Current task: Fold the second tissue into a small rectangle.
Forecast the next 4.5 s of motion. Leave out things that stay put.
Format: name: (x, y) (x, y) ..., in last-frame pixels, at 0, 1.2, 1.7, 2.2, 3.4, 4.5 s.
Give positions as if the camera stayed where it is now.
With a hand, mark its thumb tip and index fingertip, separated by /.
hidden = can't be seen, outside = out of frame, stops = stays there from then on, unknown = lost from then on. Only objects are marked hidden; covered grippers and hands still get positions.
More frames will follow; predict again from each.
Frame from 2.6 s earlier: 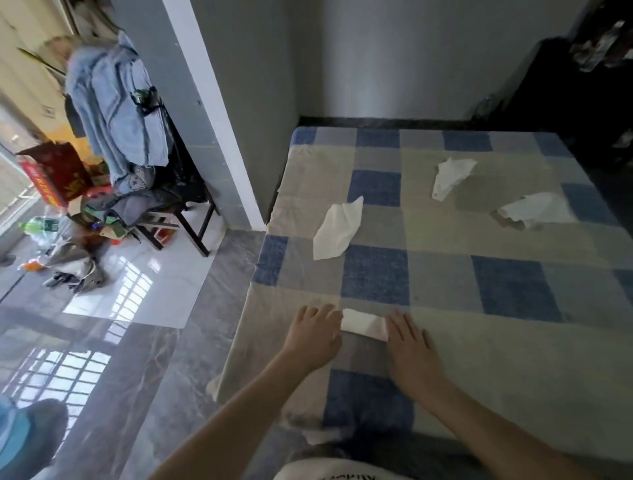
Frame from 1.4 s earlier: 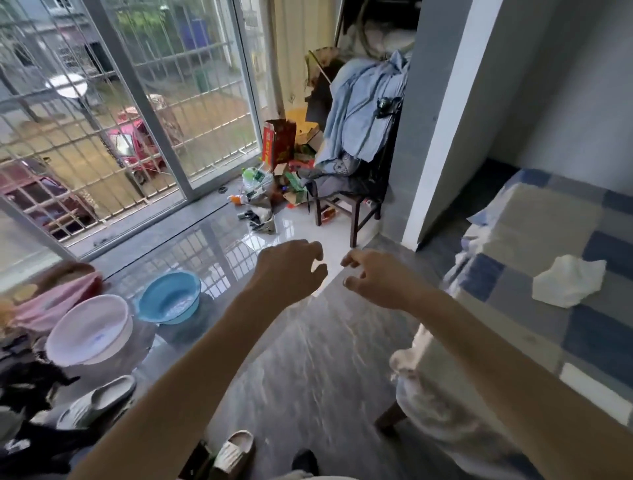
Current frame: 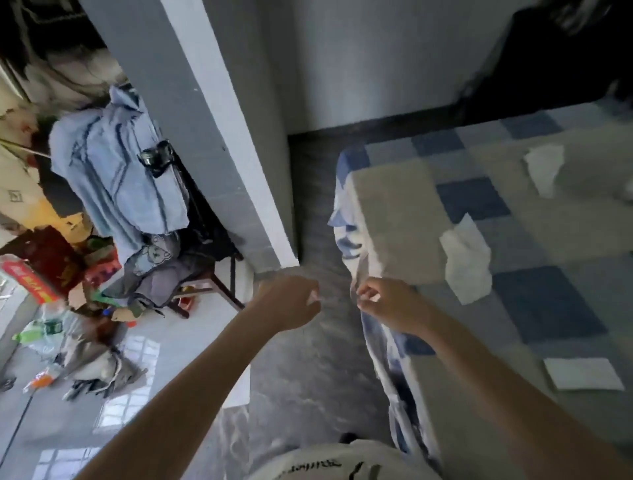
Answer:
white paper tissue: (467, 260) (467, 253) (466, 251) (490, 242) (441, 277) (491, 252)
left hand: (319, 299)/(318, 296) (461, 238)/(450, 237) (489, 238)/(494, 249) (502, 208)/(492, 211) (461, 230)/(471, 229) (512, 212)/(525, 208)
right hand: (359, 301)/(358, 297) (470, 274)/(480, 274) (474, 257)/(517, 230) (520, 252)/(521, 254) (485, 300)/(507, 301) (572, 269)/(588, 269)

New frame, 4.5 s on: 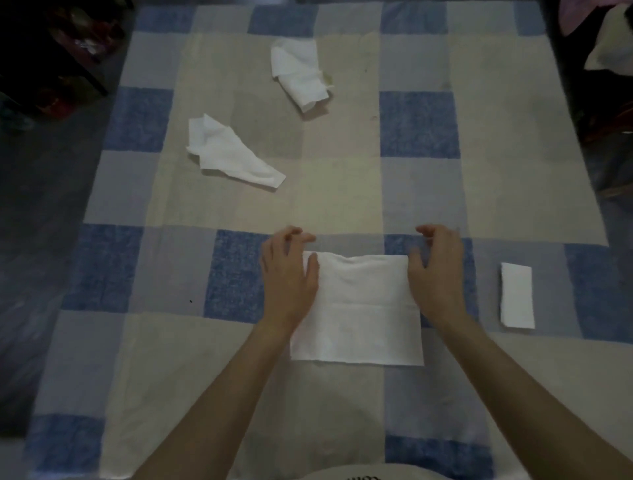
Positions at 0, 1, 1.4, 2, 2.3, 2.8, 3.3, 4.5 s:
white paper tissue: (358, 309) (354, 307) (356, 307) (354, 308) (359, 311) (358, 314) (360, 315) (360, 329)
left hand: (309, 257)/(309, 240) (322, 294)/(316, 264) (363, 295)/(363, 264) (319, 275)/(310, 243) (309, 309)/(306, 281) (300, 361)/(292, 346) (295, 354)/(305, 345) (292, 382)/(297, 378)
right hand: (418, 247)/(420, 230) (369, 292)/(381, 261) (380, 293)/(395, 261) (379, 293)/(395, 261) (399, 349)/(411, 311) (418, 374)/(427, 369) (416, 366)/(413, 349) (430, 379)/(428, 376)

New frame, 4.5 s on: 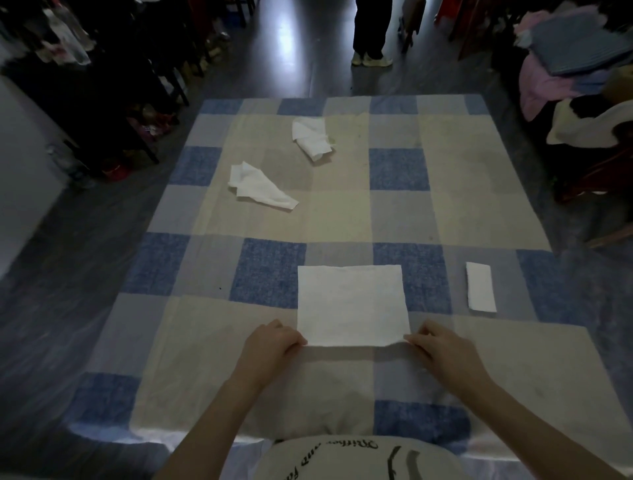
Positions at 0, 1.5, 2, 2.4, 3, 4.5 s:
white paper tissue: (352, 306) (354, 319) stops
left hand: (296, 345)/(300, 347) (298, 303)/(298, 304) (299, 297)/(297, 301) (337, 320)/(343, 307) (351, 334)/(350, 301) (313, 327)/(313, 299)
right hand: (410, 348)/(410, 347) (407, 306)/(412, 314) (406, 303)/(411, 310) (405, 302)/(411, 310) (350, 315)/(351, 290) (391, 306)/(399, 284)

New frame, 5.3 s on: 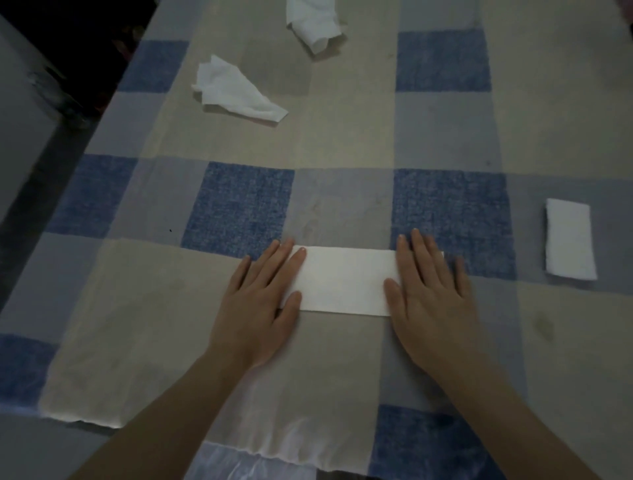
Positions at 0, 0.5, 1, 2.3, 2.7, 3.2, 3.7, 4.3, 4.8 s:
white paper tissue: (356, 281) (361, 283) (360, 280) (359, 282) (327, 279) (296, 270) (295, 275) (307, 276) (311, 276)
left hand: (295, 290)/(298, 250) (296, 289)/(299, 249) (295, 290)/(298, 248) (294, 290)/(297, 248) (272, 286)/(270, 243) (258, 277)/(264, 268) (259, 269)/(264, 269) (265, 273)/(262, 274) (268, 274)/(264, 273)
right hand: (394, 280)/(408, 239) (312, 291)/(315, 248) (390, 287)/(402, 247) (414, 280)/(419, 288) (357, 255)/(377, 277) (274, 262)/(284, 271) (298, 242)/(307, 254) (326, 279)/(365, 291) (338, 282)/(368, 294)

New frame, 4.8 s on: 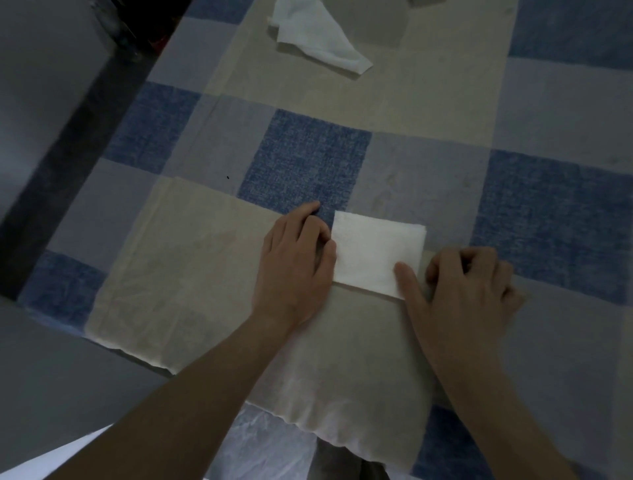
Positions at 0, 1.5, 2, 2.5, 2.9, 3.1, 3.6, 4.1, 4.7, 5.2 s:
white paper tissue: (377, 254) (381, 245) (381, 261) (394, 267) (382, 265) (383, 267) (376, 263) (371, 275) stops
left hand: (328, 243)/(325, 241) (388, 215)/(385, 191) (369, 237)/(374, 200) (375, 240)/(381, 193) (374, 255)/(383, 210) (372, 256)/(375, 227) (356, 243)/(358, 228) (340, 249)/(353, 238) (322, 240)/(341, 246) (329, 244)/(336, 247)
right hand: (407, 267)/(437, 286) (385, 250)/(410, 205) (388, 250)/(405, 212) (422, 250)/(438, 213) (408, 254)/(421, 231) (399, 246)/(407, 218) (404, 259)/(408, 240) (418, 273)/(411, 263) (423, 277)/(411, 268) (421, 272)/(412, 273)

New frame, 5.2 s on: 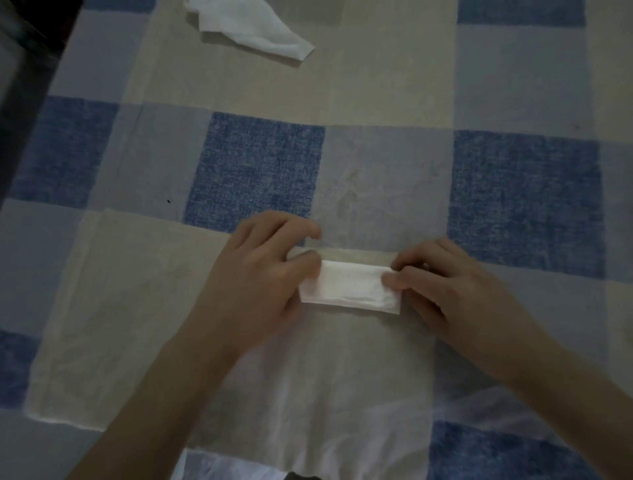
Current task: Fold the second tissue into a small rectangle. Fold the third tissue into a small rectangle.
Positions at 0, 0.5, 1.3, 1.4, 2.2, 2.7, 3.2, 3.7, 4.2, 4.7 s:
white paper tissue: (350, 286) (361, 287) (362, 286) (366, 285) (540, 409) (515, 298) (529, 296) stops
left hand: (296, 267)/(305, 266) (355, 269)/(350, 220) (350, 270)/(346, 218) (352, 270)/(353, 221) (598, 419)/(588, 417) (553, 293)/(534, 275) outside unknown
right hand: (401, 282)/(391, 280) (402, 284)/(393, 283) (369, 308)/(376, 254) (373, 307)/(379, 253) (612, 379)/(620, 369) outside unknown

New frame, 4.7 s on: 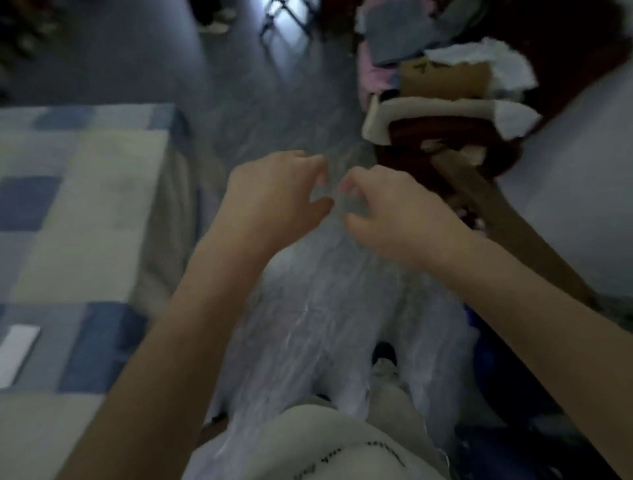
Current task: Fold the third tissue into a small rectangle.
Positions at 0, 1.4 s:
left hand: (332, 196)/(326, 178) outside
right hand: (339, 211)/(340, 185) outside

